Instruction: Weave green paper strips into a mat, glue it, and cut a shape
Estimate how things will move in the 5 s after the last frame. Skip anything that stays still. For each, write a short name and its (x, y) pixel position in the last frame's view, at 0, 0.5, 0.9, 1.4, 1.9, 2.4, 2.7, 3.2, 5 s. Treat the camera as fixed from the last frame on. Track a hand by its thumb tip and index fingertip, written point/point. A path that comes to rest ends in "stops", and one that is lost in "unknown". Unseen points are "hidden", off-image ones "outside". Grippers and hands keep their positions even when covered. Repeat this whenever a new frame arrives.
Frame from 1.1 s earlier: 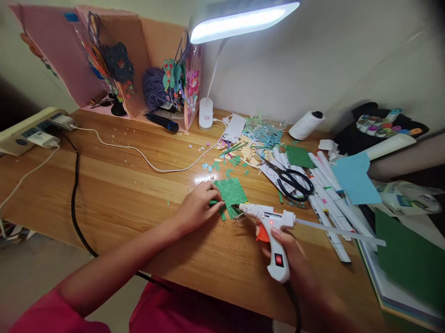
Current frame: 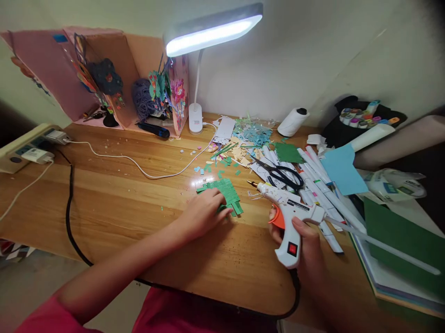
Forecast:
white hot glue gun: (292, 213) (265, 222) (261, 221) (260, 221) (282, 212) (288, 210) (291, 208) (292, 209) (286, 208)
left hand: (230, 210)/(224, 208) (221, 192)/(220, 197) (221, 192)/(220, 198) (222, 195)/(221, 200) (226, 204)/(225, 210) (234, 205)/(229, 203) (240, 214)/(232, 204) (229, 193)/(228, 200) (236, 203)/(233, 207)
right hand: (285, 214)/(277, 222) (260, 223)/(258, 239) (255, 222)/(251, 237) (254, 222)/(251, 236) (277, 212)/(269, 225) (285, 211)/(273, 222) (286, 210)/(279, 223) (287, 210)/(282, 226) (285, 209)/(276, 217)

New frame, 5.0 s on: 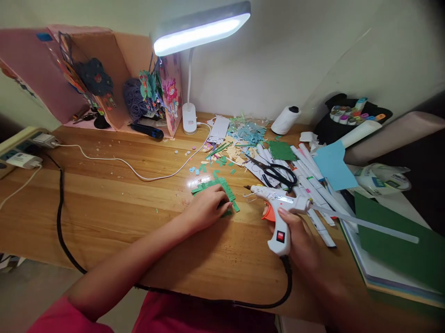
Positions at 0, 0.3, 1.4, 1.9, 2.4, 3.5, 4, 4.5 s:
white hot glue gun: (280, 205) (282, 205) hidden (296, 205) (269, 226) (251, 230) (268, 218) hidden
green woven paper mat: (218, 196) (219, 196) (216, 180) (224, 200) stops
left hand: (231, 203)/(228, 207) (233, 200)/(227, 206) (210, 174)/(202, 171) (211, 214)/(209, 205) (215, 207)/(214, 210) (215, 209)/(213, 212) (214, 214)/(214, 216) (223, 218)/(222, 212)

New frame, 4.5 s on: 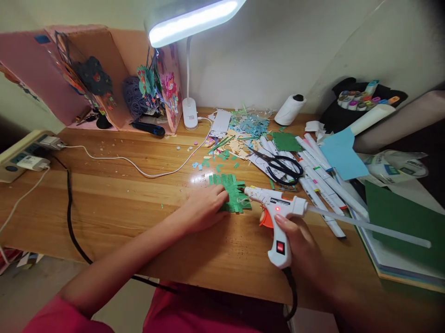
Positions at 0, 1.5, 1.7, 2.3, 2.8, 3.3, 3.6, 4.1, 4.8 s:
white hot glue gun: hidden (267, 214) (271, 213) (282, 215) (275, 218) (270, 218) (269, 218) (280, 213) (287, 210)
left hand: (227, 212)/(226, 205) (228, 206)/(227, 207) (229, 209)/(228, 209) (235, 212)/(233, 201) (236, 199)/(233, 200) (235, 199)/(232, 200) (235, 200)/(232, 201) (237, 207)/(235, 205) (234, 204)/(233, 205)

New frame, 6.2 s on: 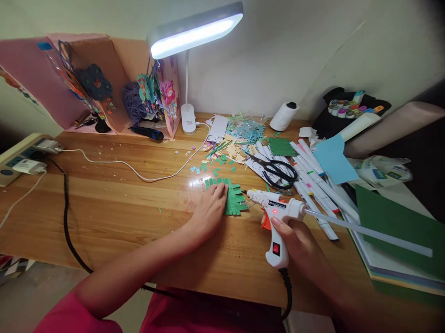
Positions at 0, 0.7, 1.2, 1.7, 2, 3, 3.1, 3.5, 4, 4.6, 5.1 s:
white hot glue gun: (277, 211) (277, 210) (277, 212) (228, 210) (150, 152) (153, 154) (154, 156) (136, 150) stops
green woven paper mat: (227, 197) (225, 197) (225, 198) (211, 199) (217, 202) (227, 199) (229, 197) (236, 196) (234, 196) (235, 200) (232, 196)
left hand: (221, 199)/(229, 188) (222, 205)/(224, 196) (223, 202)/(224, 189) (207, 242)/(204, 235) (140, 175)/(140, 176) (147, 169)/(142, 168) (150, 169)/(144, 169) (139, 162)/(131, 164) (219, 193)/(215, 191) (236, 198)/(234, 197) (233, 194)/(229, 194)
right hand: (271, 215)/(281, 236) (270, 214)/(278, 237) (263, 219)/(272, 244) unknown

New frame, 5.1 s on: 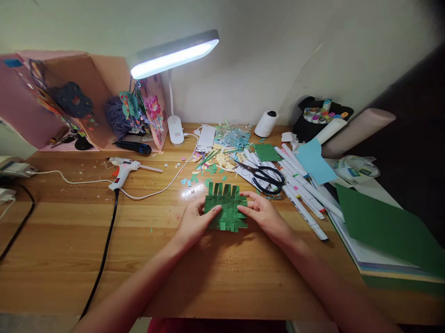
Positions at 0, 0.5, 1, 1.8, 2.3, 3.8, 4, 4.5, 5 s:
left hand: (226, 207)/(223, 206) (221, 203)/(219, 196) (223, 204)/(232, 205) (220, 203)/(228, 204) (223, 209)/(230, 213) (222, 208)/(229, 203) (222, 208)/(230, 205) stops
right hand: (236, 206)/(238, 197) (236, 204)/(239, 188) (231, 216)/(225, 210) (244, 203)/(244, 203) (234, 218)/(232, 220) (238, 206)/(239, 204) (241, 202)/(240, 204) (247, 198)/(246, 198) (245, 202)/(244, 203)

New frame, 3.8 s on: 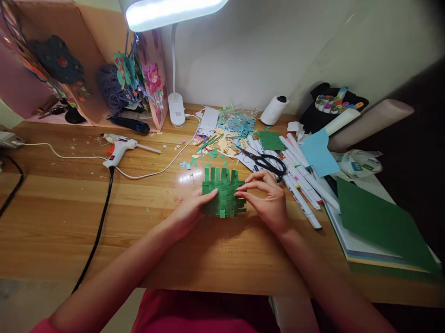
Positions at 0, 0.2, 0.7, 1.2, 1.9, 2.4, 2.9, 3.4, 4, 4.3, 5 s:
green woven paper mat: (223, 192) (224, 193) (227, 193) (228, 197) (234, 206) (234, 214) (232, 218) (237, 218) (223, 194) (215, 184) (214, 200)
left hand: (221, 191)/(228, 187) (221, 192)/(229, 189) (222, 193)/(229, 188) (224, 195)/(230, 192) (230, 203)/(235, 199) (232, 205)/(236, 207) (234, 214)/(239, 212) (232, 209)/(235, 209) (219, 189)/(221, 189) (211, 177)/(211, 180) (217, 187)/(209, 179)
right hand: (237, 190)/(238, 189) (240, 187)/(239, 189) (247, 183)/(246, 183) (245, 186)/(244, 188) (240, 192)/(238, 192) (240, 193)/(238, 196) (229, 200)/(225, 203) (254, 180)/(256, 182) (261, 177)/(267, 175) (253, 201)/(252, 201) (238, 198)/(239, 202)

